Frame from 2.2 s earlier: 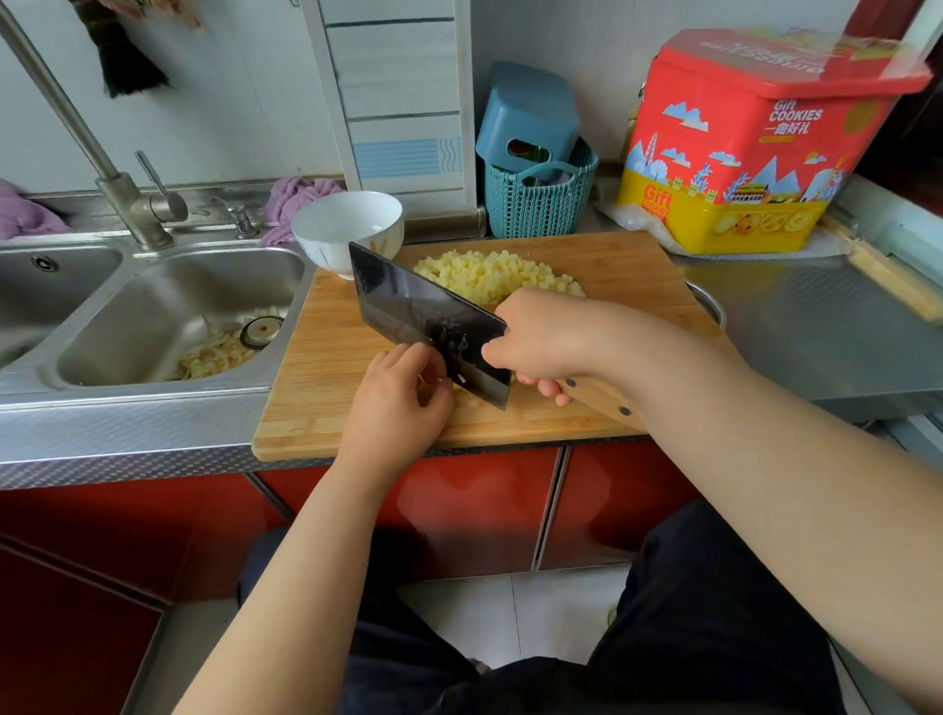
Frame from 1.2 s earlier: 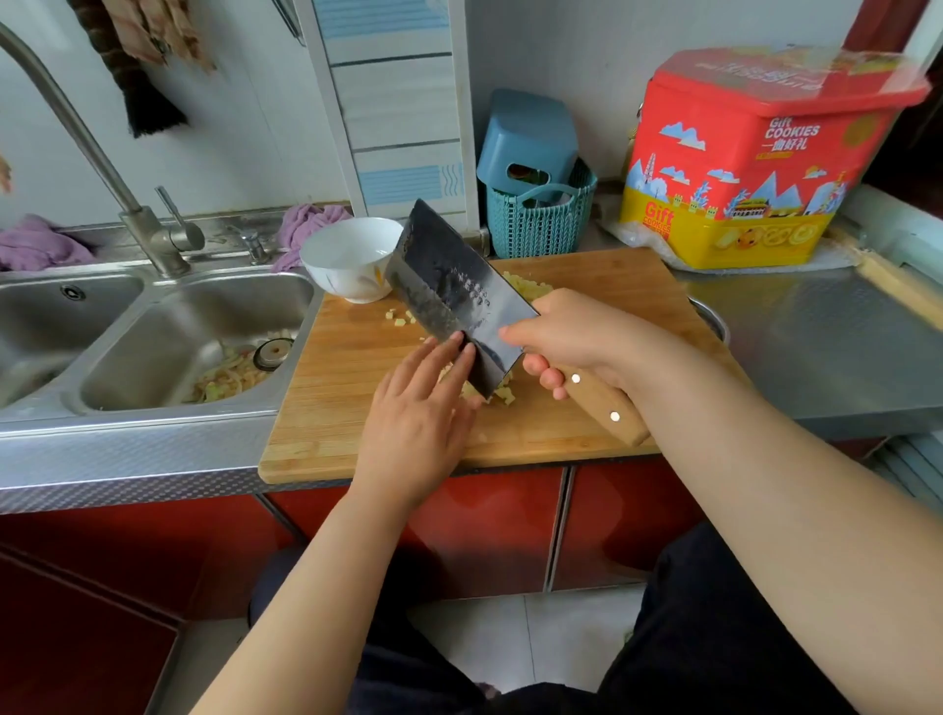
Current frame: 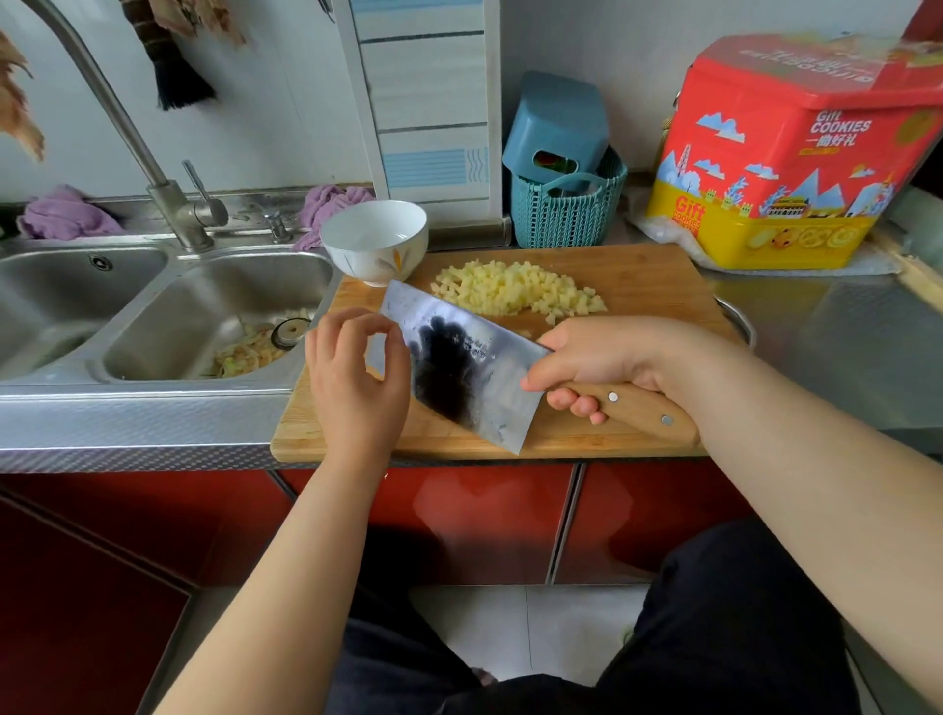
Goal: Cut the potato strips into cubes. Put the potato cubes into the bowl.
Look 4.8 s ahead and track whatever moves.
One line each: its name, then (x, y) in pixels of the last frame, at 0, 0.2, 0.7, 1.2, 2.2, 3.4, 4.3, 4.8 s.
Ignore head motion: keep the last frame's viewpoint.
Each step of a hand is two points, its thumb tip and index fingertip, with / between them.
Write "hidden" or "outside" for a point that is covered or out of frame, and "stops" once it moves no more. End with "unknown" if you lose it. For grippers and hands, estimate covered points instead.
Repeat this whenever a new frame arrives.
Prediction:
cleaver with wooden handle: (479, 372) (479, 368) (543, 301) (546, 280) (532, 245) (459, 280) (534, 245) (683, 276)
white ceramic bowl: (374, 240) (374, 240) (374, 240) (374, 240) (379, 262) (386, 258) stops
pile of diced potato cubes: (513, 289) (513, 289) (513, 289) (482, 288) (532, 271) stops
left hand: (390, 336)/(388, 330) (388, 332)/(387, 324) (375, 296)/(370, 280) (440, 275)/(436, 273) (376, 281)/(364, 288) (462, 220)/(457, 219) (376, 220)/(386, 218) (530, 235)/(523, 231)
right hand: (522, 387)/(525, 389) (522, 379)/(528, 381) (579, 318)/(582, 321) (566, 290)/(581, 314) (581, 274)/(582, 297) (461, 306)/(500, 253) (571, 283)/(599, 265) (692, 290)/(692, 311)

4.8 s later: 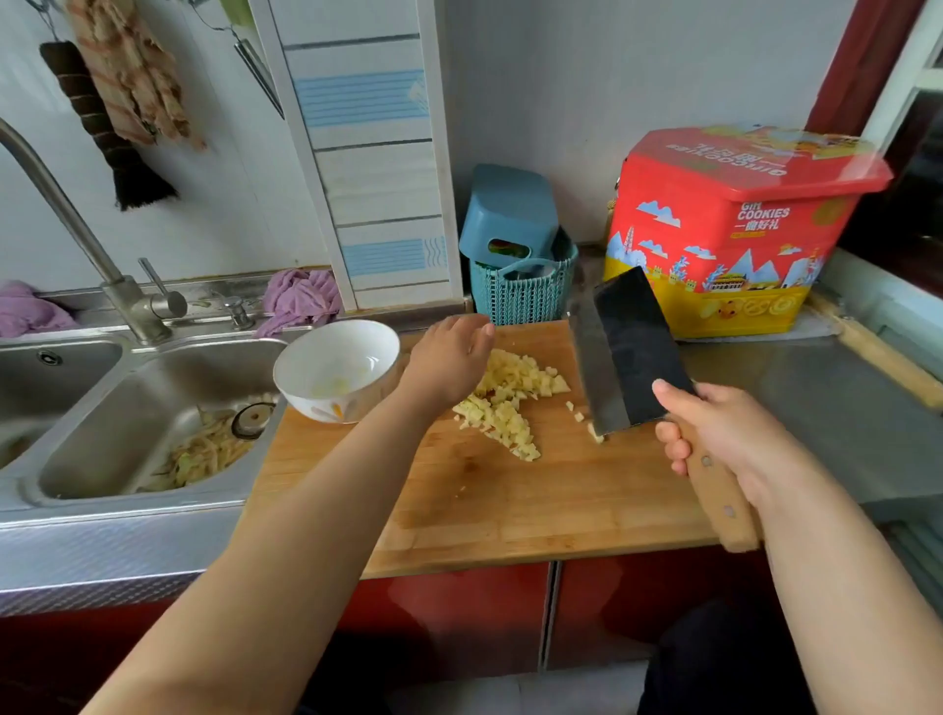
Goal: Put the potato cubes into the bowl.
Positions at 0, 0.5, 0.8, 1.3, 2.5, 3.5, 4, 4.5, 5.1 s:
cleaver with wooden handle: (637, 366) (628, 402) (560, 388) (571, 379) (417, 367) (473, 352) (500, 367) (506, 390) (599, 385)
pile of diced potato cubes: (501, 395) (501, 395) (497, 382) (494, 362) (325, 342) (411, 433) stops
left hand: (488, 325)/(482, 317) (502, 332)/(494, 331) (496, 330)/(492, 328) (472, 305)/(480, 290) (402, 338)/(402, 328) (369, 318)/(363, 324) (394, 400)/(374, 406) (398, 509)/(387, 499) (488, 433)/(447, 391)
right hand: (646, 380)/(649, 399) (653, 424)/(657, 421) (573, 408)/(576, 413) (590, 403)/(587, 411) (435, 375)/(440, 381) (501, 369)/(508, 374) (527, 388)/(529, 392) (531, 409)/(536, 416) (612, 404)/(619, 404)

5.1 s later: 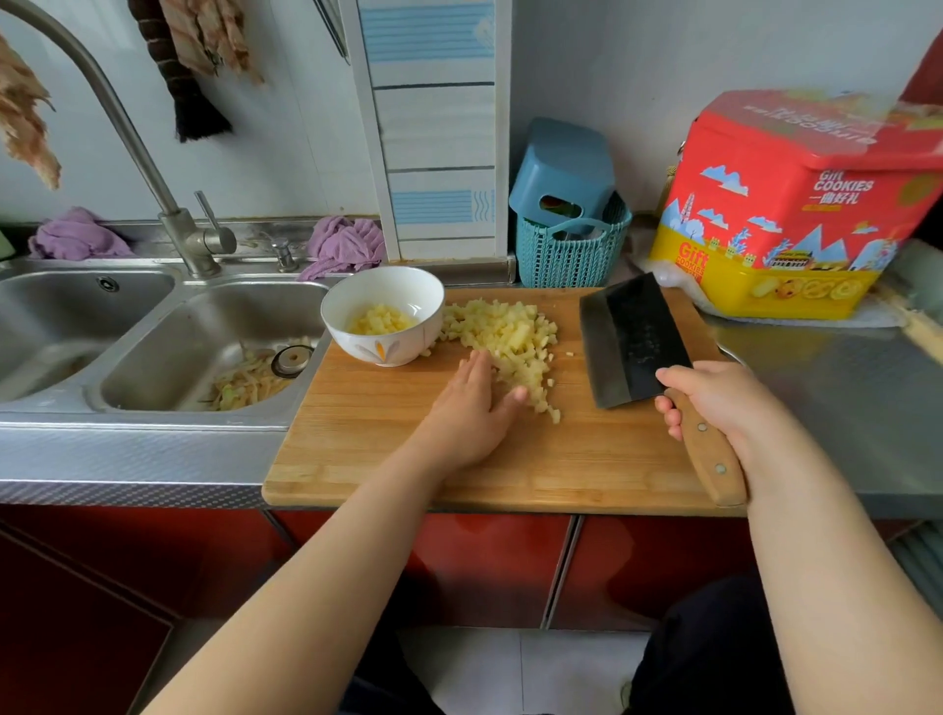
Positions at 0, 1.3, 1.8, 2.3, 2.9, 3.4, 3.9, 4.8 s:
cleaver with wooden handle: (641, 351) (595, 342) (542, 321) (487, 323) (476, 314) (491, 292) (473, 279) (490, 271)
pile of diced potato cubes: (507, 339) (551, 291) (484, 286) (421, 277) (487, 343) stops
left hand: (525, 385)/(486, 343) (551, 310)/(541, 277) (537, 340)/(533, 266) (468, 298)/(477, 265) (427, 272)/(425, 271) (385, 249)/(386, 255) (439, 282)/(434, 252) (386, 268)/(383, 276)
right hand: (654, 371)/(659, 373) (615, 361)/(623, 369) (555, 334)/(565, 338) (510, 326)/(518, 329) (507, 322)/(514, 327) (526, 308)/(540, 309) (499, 300)/(508, 304) (513, 294)/(526, 298)

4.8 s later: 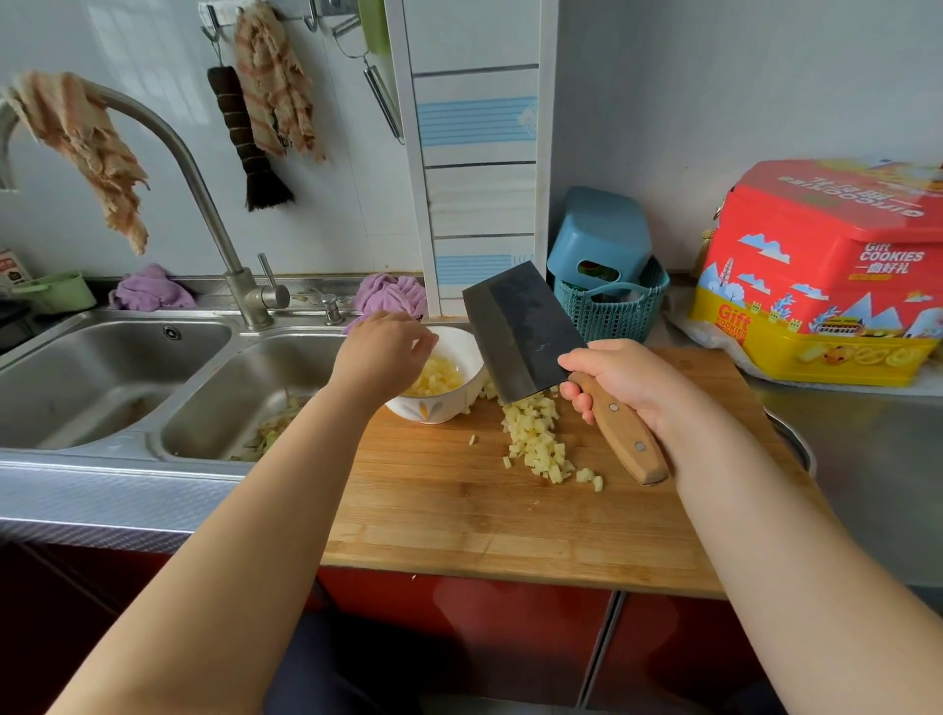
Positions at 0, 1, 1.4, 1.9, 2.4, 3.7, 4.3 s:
cleaver with wooden handle: (533, 339) (623, 394) (623, 396) (599, 342) (578, 345) (648, 391) (597, 426)
left hand: (431, 331)/(427, 337) (533, 414)/(499, 374) (529, 422)/(492, 377) (544, 407)/(506, 370) (527, 426)/(485, 392) (520, 403)/(498, 382) (540, 373)/(512, 362)
right hand: (555, 361)/(569, 366) (651, 409)/(652, 420) (652, 408)/(652, 405) (624, 354)/(629, 348) (620, 364)/(600, 337) (692, 393)/(696, 408) (620, 432)/(626, 445)

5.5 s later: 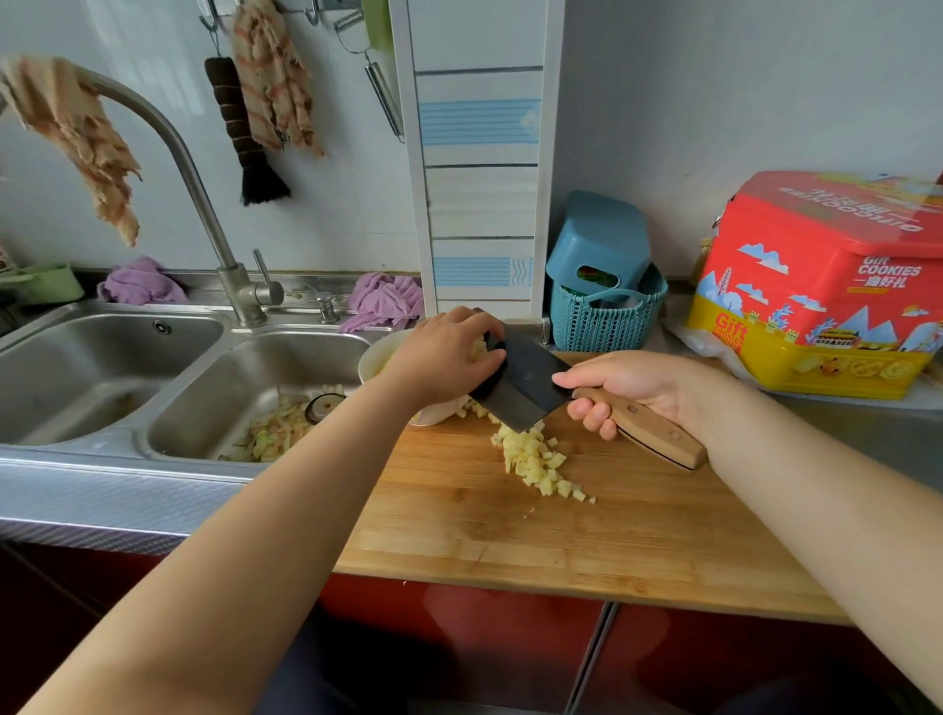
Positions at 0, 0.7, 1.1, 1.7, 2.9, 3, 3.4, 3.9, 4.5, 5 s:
cleaver with wooden handle: (530, 383) (533, 370) (536, 372) (534, 355) (583, 368) (598, 363) (625, 378) (626, 378) (623, 378) (619, 423)
left hand: (503, 350)/(501, 334) (430, 318)/(427, 323) (477, 339)/(481, 321) (495, 374)/(493, 340) (438, 394)/(431, 367) (496, 409)/(490, 376) (528, 377)/(485, 356) (526, 355)/(509, 357) (548, 388)/(564, 403) (515, 376)/(522, 380)
right hand: (550, 385)/(557, 387) (574, 385)/(578, 384) (565, 385)/(570, 389) (559, 373)/(575, 377) (608, 387)/(614, 394) (623, 381)/(629, 394) (655, 392)/(664, 397) (649, 390)/(658, 387) (654, 393)/(660, 400) (661, 433)/(662, 441)

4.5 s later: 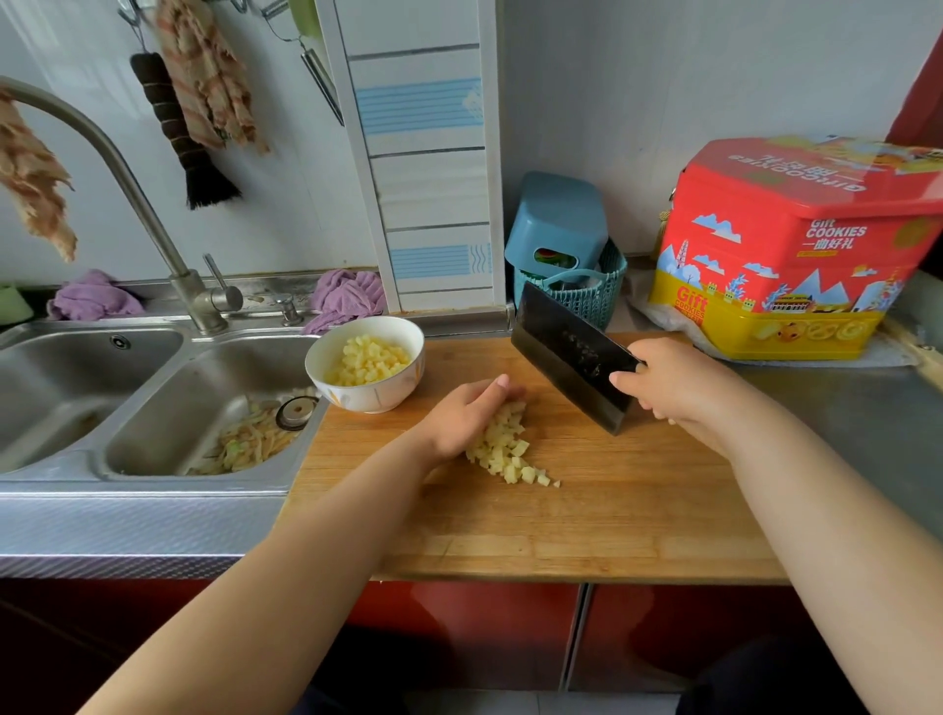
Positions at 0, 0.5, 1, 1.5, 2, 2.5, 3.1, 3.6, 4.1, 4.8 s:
cleaver with wooden handle: (582, 360) (582, 405) (540, 427) (558, 393) (472, 360) (460, 354) (466, 356) (447, 298) (455, 283) (595, 431)
pile of diced potato cubes: (502, 441) (505, 442) (499, 439) (514, 369) (436, 335) (487, 466) stops
left hand: (507, 375)/(526, 389) (472, 366)/(484, 369) (480, 350)/(489, 355) (551, 380)/(548, 342) (461, 340)/(450, 336) (401, 326)/(392, 332) (420, 318)/(423, 301) (396, 326)/(402, 301) (382, 338)/(382, 340) (480, 392)/(484, 380)
right hand: (612, 372)/(619, 379) (622, 411)/(625, 420) (560, 435)/(556, 447) (571, 391)/(569, 399) (484, 355)/(486, 361) (495, 361)/(498, 364) (496, 363)/(500, 367) (471, 320)/(474, 327) (477, 315)/(483, 318) (627, 456)/(637, 472)

